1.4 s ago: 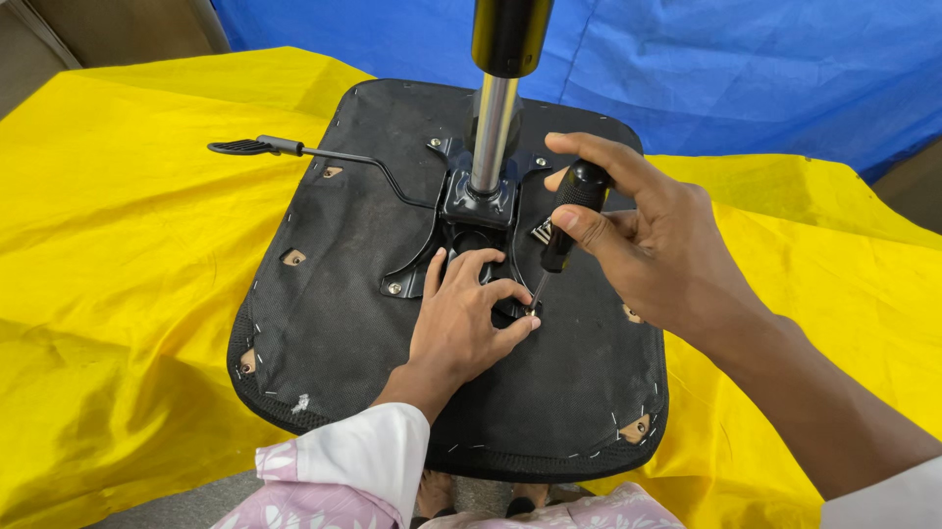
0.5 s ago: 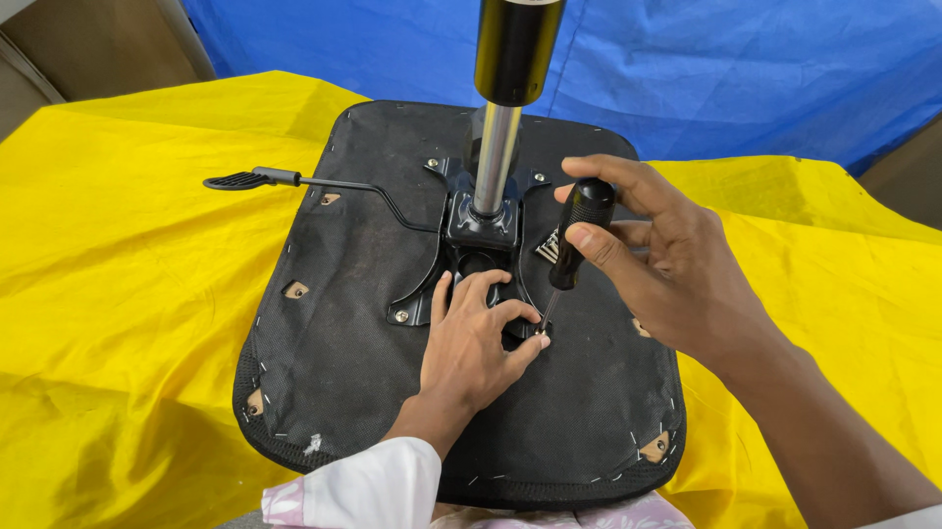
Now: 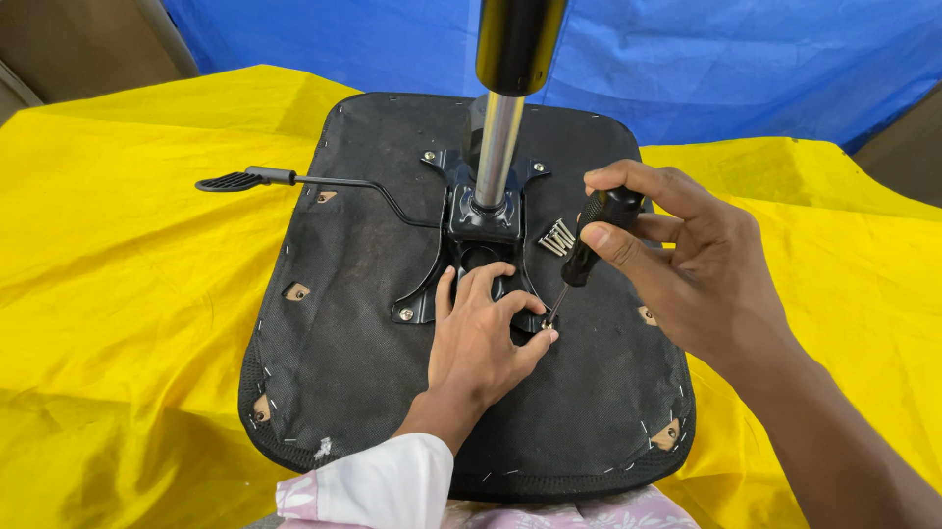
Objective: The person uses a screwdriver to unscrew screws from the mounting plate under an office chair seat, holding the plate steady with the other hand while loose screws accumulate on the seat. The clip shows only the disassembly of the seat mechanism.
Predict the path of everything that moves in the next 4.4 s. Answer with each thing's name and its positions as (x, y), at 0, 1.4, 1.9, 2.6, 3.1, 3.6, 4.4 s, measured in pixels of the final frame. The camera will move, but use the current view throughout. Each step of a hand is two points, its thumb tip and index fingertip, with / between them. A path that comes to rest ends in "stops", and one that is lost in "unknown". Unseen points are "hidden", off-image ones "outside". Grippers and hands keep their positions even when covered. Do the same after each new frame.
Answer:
black-handled screwdriver: (587, 251) (611, 259) (593, 248) (621, 241) (602, 245) stops
silver screw: (548, 325) (581, 323) (567, 314) stops
left hand: (551, 337)/(537, 313) (557, 338)/(542, 299) (545, 328)/(552, 301) (548, 316)/(551, 294) (544, 315)/(547, 277) (543, 320)/(547, 283) (544, 325)/(547, 287)
right hand: (588, 234)/(591, 181) (623, 250)/(617, 206) (617, 226)/(588, 188) (660, 216)/(638, 181) (616, 240)/(605, 189) (623, 233)/(623, 180) (616, 234)/(619, 173)

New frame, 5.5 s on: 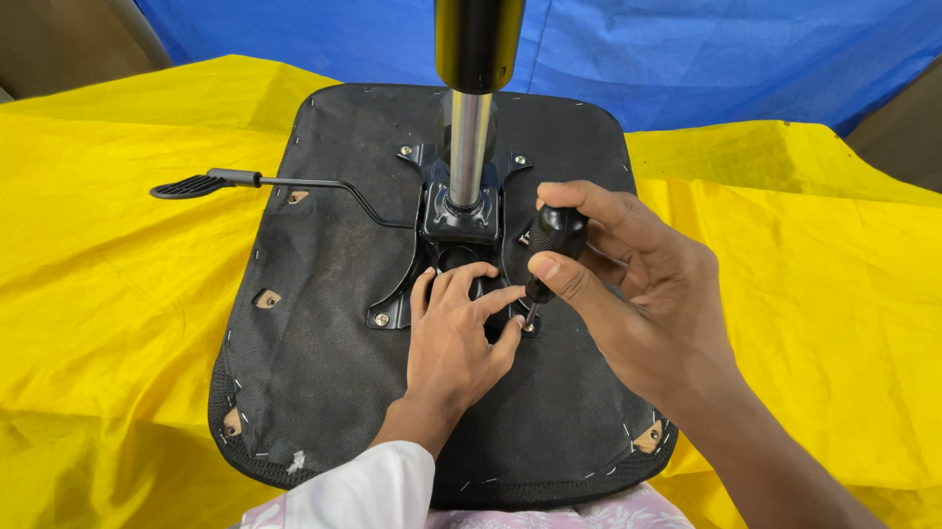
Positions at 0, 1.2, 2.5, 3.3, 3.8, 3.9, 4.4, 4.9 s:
black-handled screwdriver: (546, 264) (559, 259) (554, 246) (570, 253) stops
left hand: (516, 320)/(520, 292) (518, 328)/(520, 291) (517, 326)/(519, 295) (526, 336)/(519, 326) stops
right hand: (544, 270)/(549, 202) (567, 251)/(562, 208) (579, 229)/(554, 186) (582, 234)/(575, 183) (591, 240)/(570, 192) (582, 246)/(576, 191) (583, 247)/(579, 197) (602, 240)/(581, 201)

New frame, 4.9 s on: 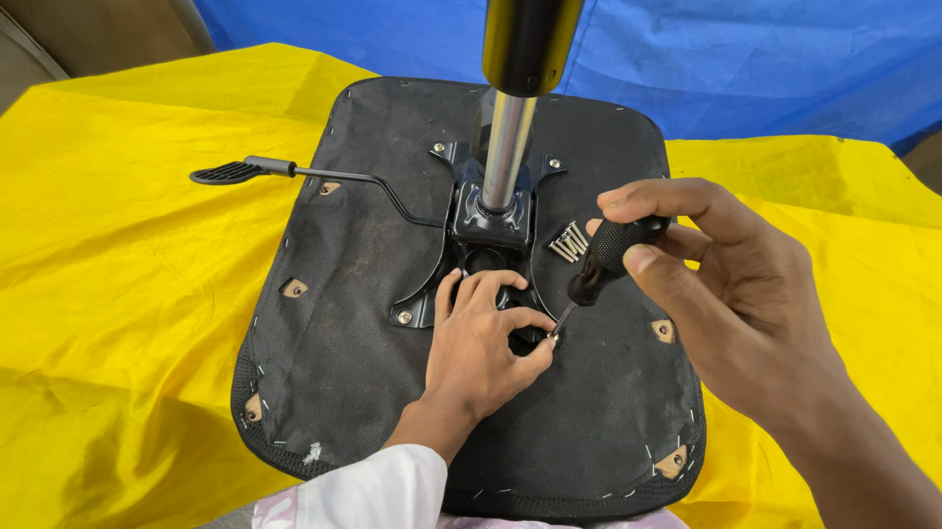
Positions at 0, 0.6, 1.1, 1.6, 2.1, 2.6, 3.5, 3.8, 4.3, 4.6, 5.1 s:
right hand: (642, 255)/(622, 213) (628, 243)/(616, 198) (619, 236)/(603, 187) (610, 250)/(602, 218) (603, 264)/(603, 227) (619, 253)/(612, 205) (625, 251)/(615, 214) (641, 239)/(627, 199) (623, 248)/(603, 203) (608, 258)/(603, 218) (613, 252)/(615, 204)

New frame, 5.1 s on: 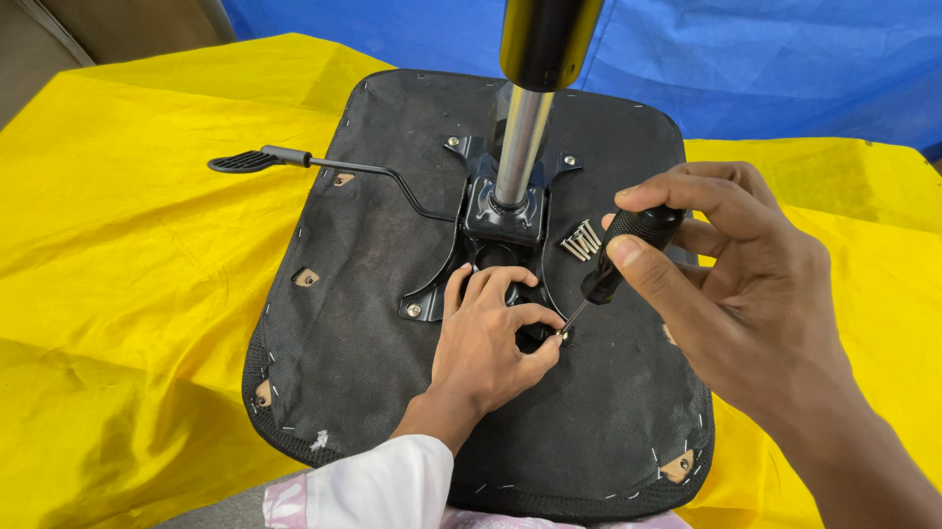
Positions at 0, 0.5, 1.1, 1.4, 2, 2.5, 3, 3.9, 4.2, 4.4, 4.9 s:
left hand: (558, 342)/(554, 334) (558, 342)/(552, 331) (558, 342)/(553, 327) (556, 341)/(554, 328) (557, 341)/(555, 326) (556, 341)/(562, 314) (556, 345)/(560, 299) stops
right hand: (626, 250)/(629, 201) (656, 240)/(629, 191) (645, 239)/(634, 187) (627, 248)/(626, 198) (622, 240)/(623, 192) (615, 245)/(620, 201) (624, 251)/(622, 194) (637, 237)/(647, 196) (645, 241)/(637, 199) (647, 234)/(650, 215) (648, 225)/(631, 189)

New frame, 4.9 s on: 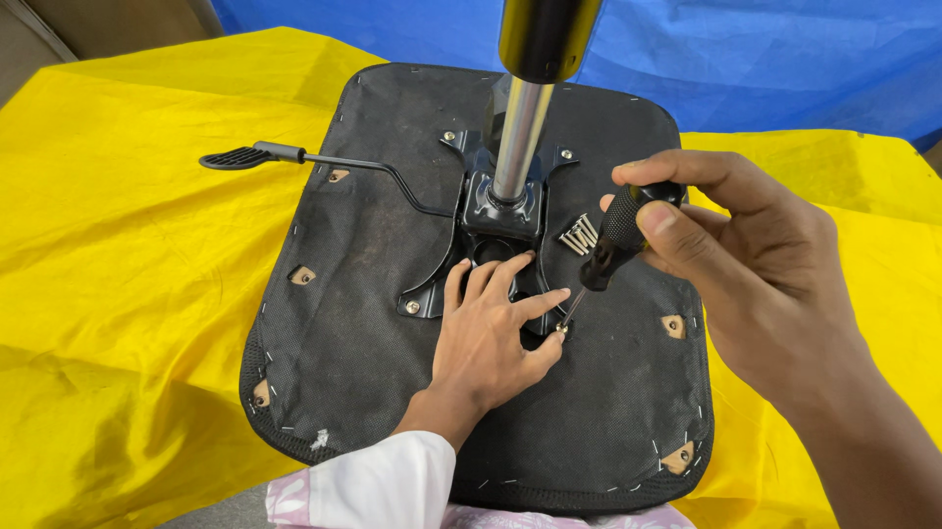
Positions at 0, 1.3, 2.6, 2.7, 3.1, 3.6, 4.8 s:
right hand: (652, 216)/(634, 180) (615, 239)/(613, 205) (625, 237)/(631, 194) (626, 238)/(631, 195) (643, 223)/(624, 163) (626, 233)/(628, 178) (624, 244)/(631, 193)

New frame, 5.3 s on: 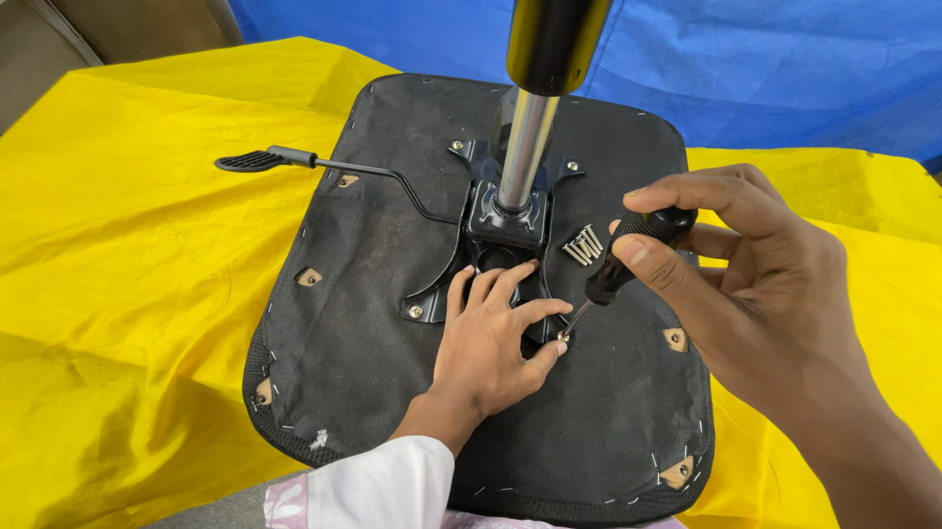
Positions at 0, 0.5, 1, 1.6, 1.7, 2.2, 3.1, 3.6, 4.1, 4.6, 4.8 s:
left hand: (562, 349)/(565, 313) (561, 346)/(565, 314) (560, 345)/(564, 317) (562, 346)/(563, 311) (563, 346)/(552, 324) (566, 347)/(554, 335) (566, 347)/(556, 332) (565, 347)/(557, 331) (563, 347)/(565, 308) stops
right hand: (632, 247)/(639, 202) (646, 248)/(649, 198) (631, 250)/(631, 200) (642, 243)/(651, 199) (645, 242)/(655, 192) (620, 251)/(617, 202) (635, 249)/(633, 188) (613, 239)/(618, 195) (626, 238)/(641, 193) (634, 240)/(633, 189) (619, 251)/(633, 198)

